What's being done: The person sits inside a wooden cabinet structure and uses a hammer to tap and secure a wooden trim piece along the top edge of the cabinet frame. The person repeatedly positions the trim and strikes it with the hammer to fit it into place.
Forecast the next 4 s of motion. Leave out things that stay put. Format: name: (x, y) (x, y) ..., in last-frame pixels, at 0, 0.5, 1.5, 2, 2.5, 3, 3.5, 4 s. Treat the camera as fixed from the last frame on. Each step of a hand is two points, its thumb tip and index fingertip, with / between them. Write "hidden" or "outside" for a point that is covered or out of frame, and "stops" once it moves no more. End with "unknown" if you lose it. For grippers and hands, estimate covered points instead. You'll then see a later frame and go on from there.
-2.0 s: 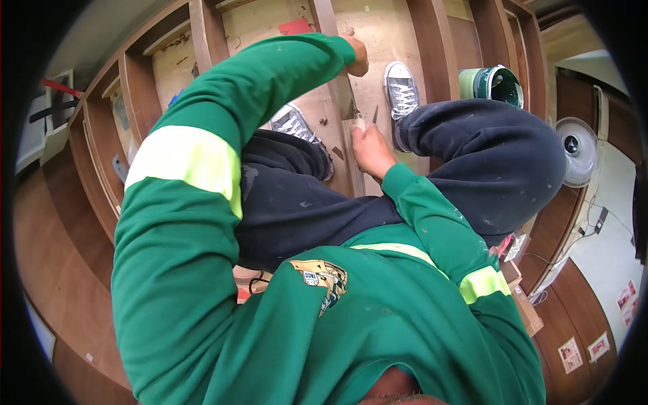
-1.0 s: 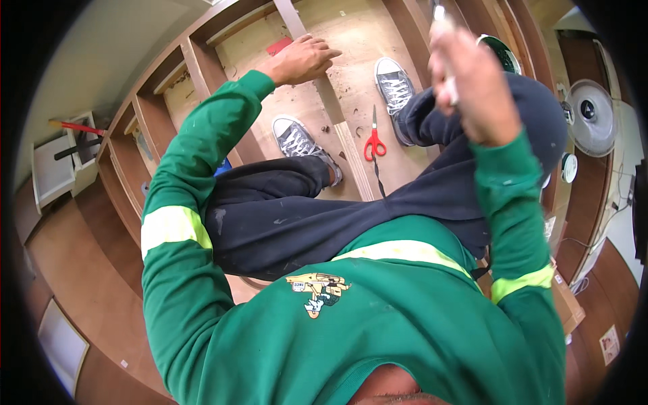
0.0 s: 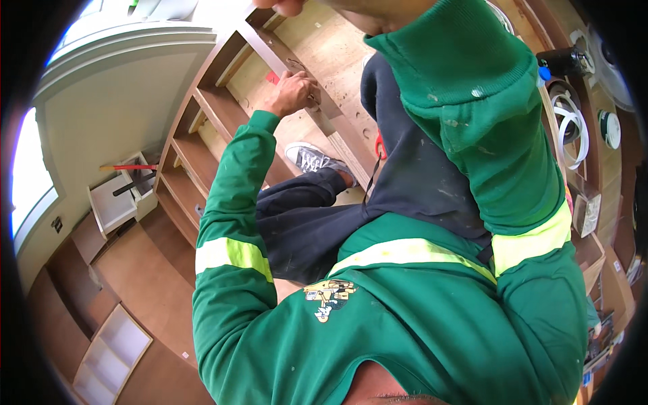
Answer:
metal file with cream handle: hidden hidden hidden hidden outside outside outside (301, 54)
left hand: (311, 108)/(314, 103) (323, 67)/(312, 72) (300, 60)/(308, 49) (288, 64)/(291, 52) (298, 50)/(300, 36) (322, 62)/(327, 48) (270, 60)/(264, 58) (221, 43)/(221, 43)

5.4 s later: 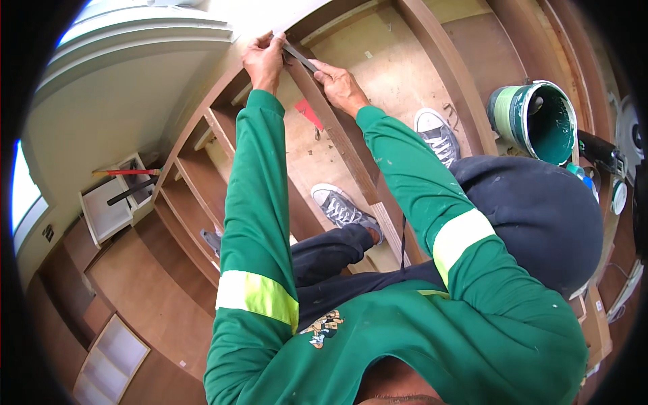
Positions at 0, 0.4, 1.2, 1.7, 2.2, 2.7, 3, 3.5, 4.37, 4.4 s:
metal file with cream handle: (310, 66) (310, 72) (320, 79) (308, 67) (304, 63) (298, 56) (300, 55) (295, 57) (285, 47) (286, 48)
left hand: (281, 34)/(271, 34) (279, 41)/(266, 41) (290, 45)/(280, 46) (271, 36)/(268, 41) (268, 27)/(265, 32) (264, 28)/(263, 33) (261, 26)/(260, 31) (261, 24)/(260, 30) (244, 17)/(247, 21) (244, 18)/(247, 22)
right hand: (316, 74)/(311, 63) (318, 79)/(311, 66) (326, 83)/(319, 72) (318, 74)/(311, 63) (312, 67)/(308, 56) (308, 64)/(302, 54) (306, 64)/(301, 54) (306, 61)/(301, 49) (296, 53)/(303, 54) (297, 53)/(303, 55)

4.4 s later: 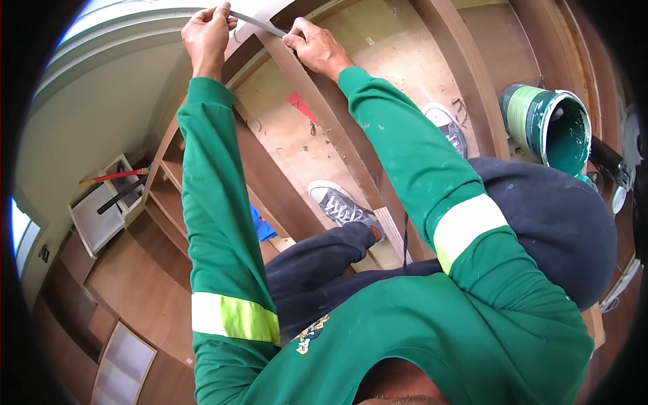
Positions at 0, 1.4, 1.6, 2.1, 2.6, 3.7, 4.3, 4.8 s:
metal file with cream handle: (275, 31) (302, 37) (293, 33) (359, 8) (361, 26) (307, 33) (294, 18) (305, 17)
left hand: outside/(229, 3) (247, 9)/(246, 15) (233, 10)/(241, 15) (312, 46)/(299, 30) (289, 30)/(280, 27) (292, 67)/(303, 75) stops
right hand: (289, 36)/(296, 38) (304, 42)/(311, 44) (303, 39)/(311, 41) (358, 9)/(354, 21) (342, 17)/(342, 30) (297, 48)/(306, 49) (278, 28)/(288, 26) (283, 26)/(297, 27)

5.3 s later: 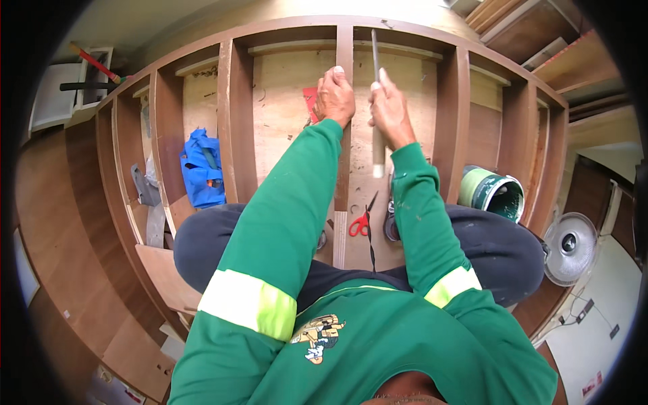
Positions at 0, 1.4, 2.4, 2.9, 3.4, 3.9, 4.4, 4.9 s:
metal file with cream handle: (378, 96) (347, 93) (372, 79) (385, 89) (398, 55) (351, 35) (356, 29) (346, 24)
left hand: (337, 69)/(334, 72) (336, 69)/(335, 65) (338, 70)/(339, 66) (341, 67)/(338, 64) (382, 57)/(376, 44) (347, 22)/(353, 10) (358, 18)/(346, 19) (342, 26)/(338, 28)
right hand: (373, 80)/(378, 72) (344, 72)/(346, 74) (345, 66)/(349, 64) (371, 67)/(369, 61) (391, 52)/(387, 60) (386, 35)/(389, 47) (394, 50)/(398, 64) (376, 43)/(385, 56)

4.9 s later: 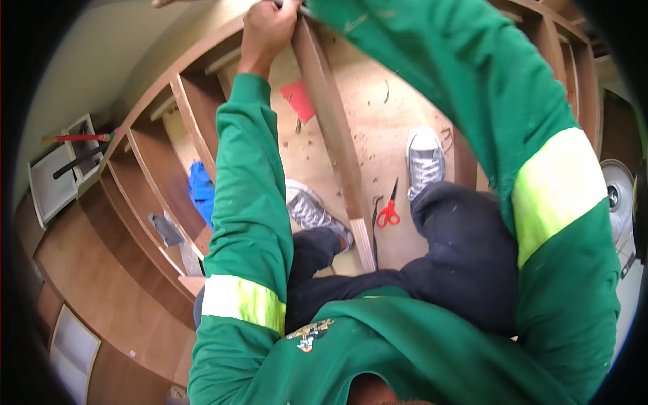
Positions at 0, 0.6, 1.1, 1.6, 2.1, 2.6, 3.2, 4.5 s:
metal file with cream handle: (289, 6) (223, 20) outside (240, 14) (239, 15) outside (240, 4) (282, 114)
left hand: (288, 8)/(286, 11) (273, 7)/(276, 8) outside (289, 5)/(289, 11) (289, 13)/(287, 21) outside outside (239, 70)/(255, 94)
right hand: (329, 18)/(353, 27) (321, 15)/(328, 35) (304, 1)/(310, 23) (319, 22)/(320, 38) (314, 31)/(317, 47) (303, 8)/(307, 28) (311, 23)/(316, 43) (342, 108)/(346, 123)

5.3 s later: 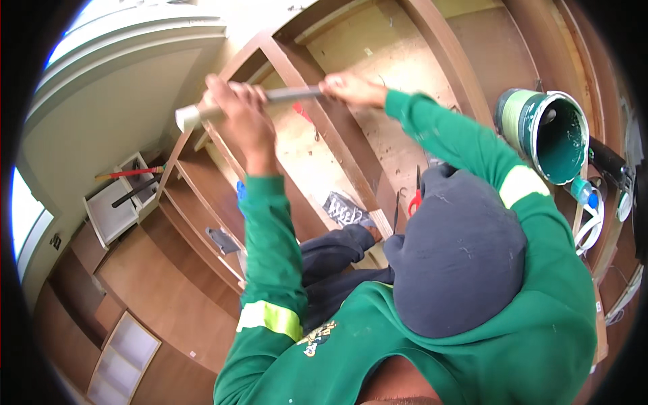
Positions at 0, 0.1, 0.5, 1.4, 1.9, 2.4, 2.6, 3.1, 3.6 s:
metal file with cream handle: (258, 99) (233, 69) (282, 144) (255, 126) (268, 139) (294, 158) (332, 199) (319, 192) (328, 196)
left hand: (212, 77)/(229, 95) (196, 47)/(209, 65) (237, 114)/(254, 127) (210, 118)/(234, 132) (225, 130)/(245, 145) (264, 150)/(280, 164) (297, 189)/(313, 199) (285, 185)/(301, 196) (303, 193)/(314, 204)
right hand: (317, 85)/(331, 95) (299, 60)/(312, 72) (344, 119)/(351, 128) (336, 110)/(345, 119) (344, 119)/(350, 127) (363, 141)/(369, 147) (383, 173)/(388, 177) (380, 165)/(383, 167) (386, 176)/(389, 178)

